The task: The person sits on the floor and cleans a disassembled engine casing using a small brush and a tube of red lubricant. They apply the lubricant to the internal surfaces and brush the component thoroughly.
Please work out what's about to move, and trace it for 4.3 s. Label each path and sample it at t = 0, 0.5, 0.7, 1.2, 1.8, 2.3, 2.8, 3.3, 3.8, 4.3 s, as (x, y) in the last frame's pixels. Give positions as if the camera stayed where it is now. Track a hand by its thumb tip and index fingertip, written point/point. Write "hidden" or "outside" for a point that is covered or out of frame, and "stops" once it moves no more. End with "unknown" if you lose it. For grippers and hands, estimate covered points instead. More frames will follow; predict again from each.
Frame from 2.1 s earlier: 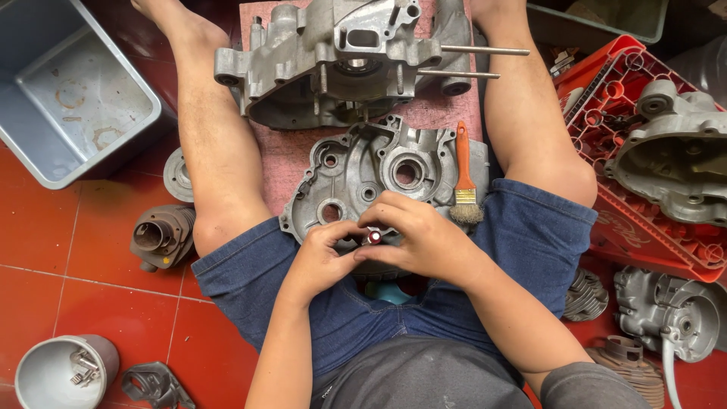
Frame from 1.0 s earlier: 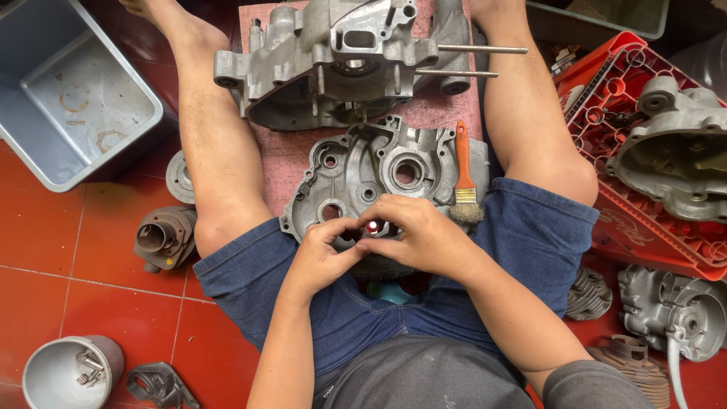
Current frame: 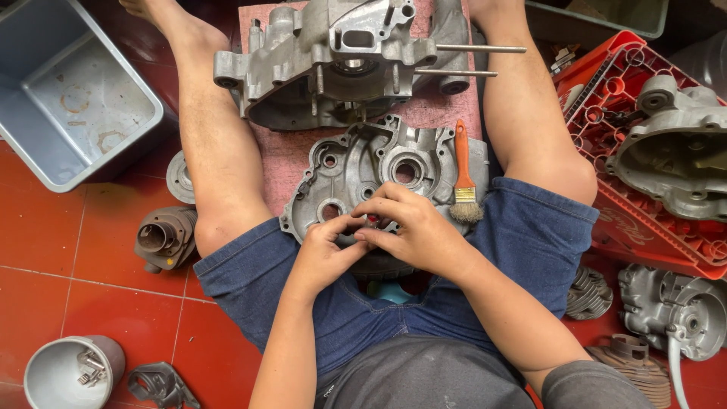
thin red-handled scraper tool: (373, 220) (374, 225) (372, 227) (377, 219) (414, 199) (411, 218) (416, 216) (409, 213) (417, 214) (418, 214)
left hand: (372, 241)/(367, 229) (370, 241)/(370, 231) (372, 244)/(371, 229) (374, 240)/(374, 226) (409, 218)/(415, 205) (411, 228)/(408, 217) stops
right hand: (359, 232)/(351, 211) (360, 240)/(365, 210) (363, 241)/(356, 226) (369, 235)/(360, 210) (410, 208)/(405, 186) (400, 225)/(398, 215) (402, 227)/(411, 210) (400, 225)/(404, 206) (415, 224)/(406, 201) (412, 224)/(403, 202)

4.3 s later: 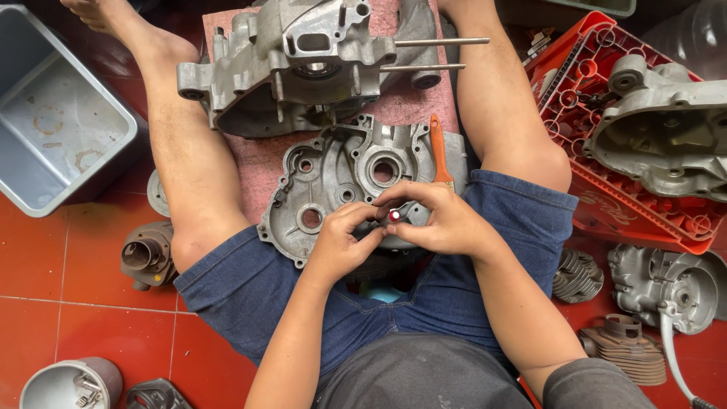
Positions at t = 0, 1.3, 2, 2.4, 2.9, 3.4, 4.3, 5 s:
thin red-handled scraper tool: (393, 216) (393, 218) (450, 193) (442, 203) (439, 204) (435, 203) (445, 199) (443, 200)
left hand: (387, 226)/(386, 219) (393, 226)/(385, 216) (430, 206)/(439, 194) (427, 209)/(434, 198) (427, 212)/(434, 197) (430, 212)/(433, 195) (432, 211)/(434, 198) (430, 212)/(438, 200)
right hand: (387, 227)/(375, 206) (385, 231)/(380, 205) (440, 194)/(441, 184) (434, 202)/(435, 193) (432, 204)/(432, 193) (433, 202)/(433, 191) stops

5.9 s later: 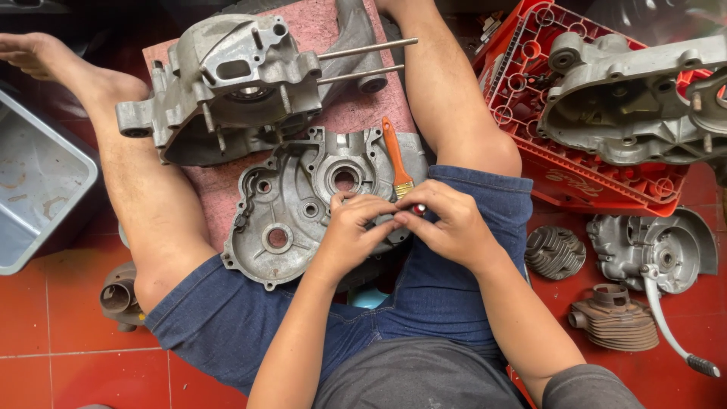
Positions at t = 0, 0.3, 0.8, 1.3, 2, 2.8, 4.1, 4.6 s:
thin red-handled scraper tool: (417, 209) (423, 223) (421, 234) (426, 230) (434, 211) (427, 212) (417, 202) hidden
left hand: (398, 222)/(399, 210) (405, 235)/(410, 223) (406, 246)/(410, 234) (409, 241)/(410, 229) (392, 223)/(402, 218) (400, 208)/(410, 200) (417, 215)/(422, 203) (419, 220)/(422, 206)
right hand: (395, 212)/(395, 205) (404, 224)/(404, 220) (409, 241)/(402, 225) (415, 238)/(413, 222) (438, 212)/(435, 201) (433, 214)/(427, 201) (417, 201)/(425, 182) (414, 204)/(424, 183)

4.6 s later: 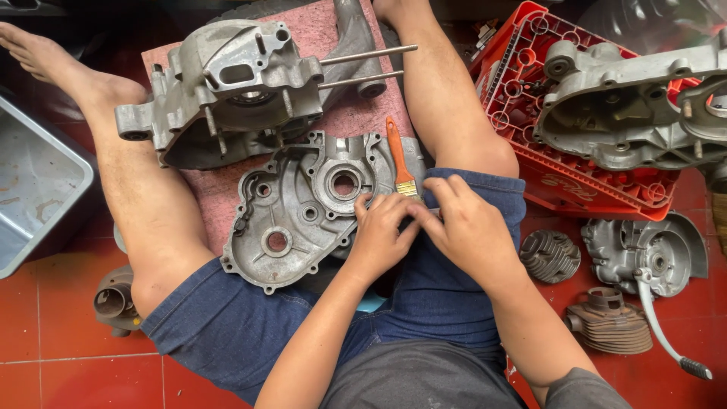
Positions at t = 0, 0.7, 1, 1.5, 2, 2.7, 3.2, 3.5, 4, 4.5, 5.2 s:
thin red-handled scraper tool: hidden hidden hidden hidden hidden (419, 215) (423, 210) hidden hidden hidden (420, 200)
left hand: (419, 222)/(422, 209) (420, 223)/(424, 208) (422, 220)/(425, 207) (420, 221)/(422, 206) (422, 223)/(424, 208) (421, 224)/(424, 211) (420, 222)/(425, 206) (415, 218)/(425, 204) (412, 215)/(422, 199) (415, 219)/(424, 205) (402, 217)/(406, 198)
right hand: (415, 206)/(425, 186) (418, 224)/(424, 212) (423, 208)/(425, 201) (422, 210)/(425, 202) (424, 212)/(422, 199) (416, 231)/(419, 212) (413, 222)/(425, 201) (426, 216)/(421, 209) (428, 216)/(420, 208) (423, 219)/(421, 208) (408, 208)/(408, 194)

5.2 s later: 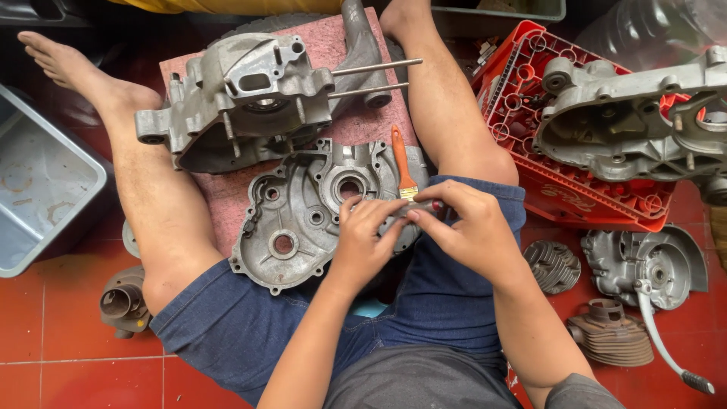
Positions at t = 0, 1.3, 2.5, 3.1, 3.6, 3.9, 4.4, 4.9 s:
orange-handled paintbrush: (403, 168) (378, 160) (279, 250) (271, 261) (263, 263) (240, 256) (261, 178) (268, 198)
thin red-handled scraper tool: (423, 207) hidden (227, 195) stops
left hand: (405, 222)/(409, 203) (245, 199)/(237, 186) (252, 220)/(243, 196) (247, 221)/(250, 202) (252, 218)/(250, 201) (225, 196)/(248, 201) (194, 196)/(250, 202) (202, 196)/(250, 200)
right hand: (412, 212)/(412, 199) (381, 175)/(374, 148) (253, 260)/(247, 252) (237, 259)/(245, 264) (239, 261)/(228, 255) (216, 277)/(213, 268) (236, 187)/(239, 182) (255, 193)/(251, 186)

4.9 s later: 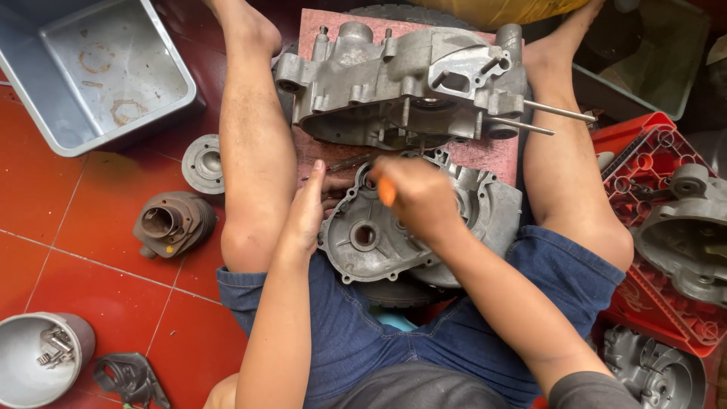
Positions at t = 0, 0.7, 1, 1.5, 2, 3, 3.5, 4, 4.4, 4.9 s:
orange-handled paintbrush: (385, 187) (444, 184) (480, 166) (401, 201) (410, 219) (375, 243) (373, 263) (380, 223) (361, 249) (377, 233)
left hand: (322, 160)/(356, 180) (360, 186)/(351, 178) (361, 190)/(353, 181) (362, 191)/(357, 182) (362, 189)/(358, 181) (360, 188)/(355, 180) (357, 186)/(356, 181) (356, 183)/(356, 180) (348, 174)/(354, 180) (356, 179)/(356, 178)
right hand: (379, 178)/(377, 170) (436, 174)/(433, 168) (462, 159)/(463, 152) (392, 204)/(391, 190) (400, 208)/(397, 197) (358, 243)/(356, 230) (345, 261)/(343, 252) (361, 217)/(356, 207) (343, 261)/(341, 252) (366, 254)/(374, 247)

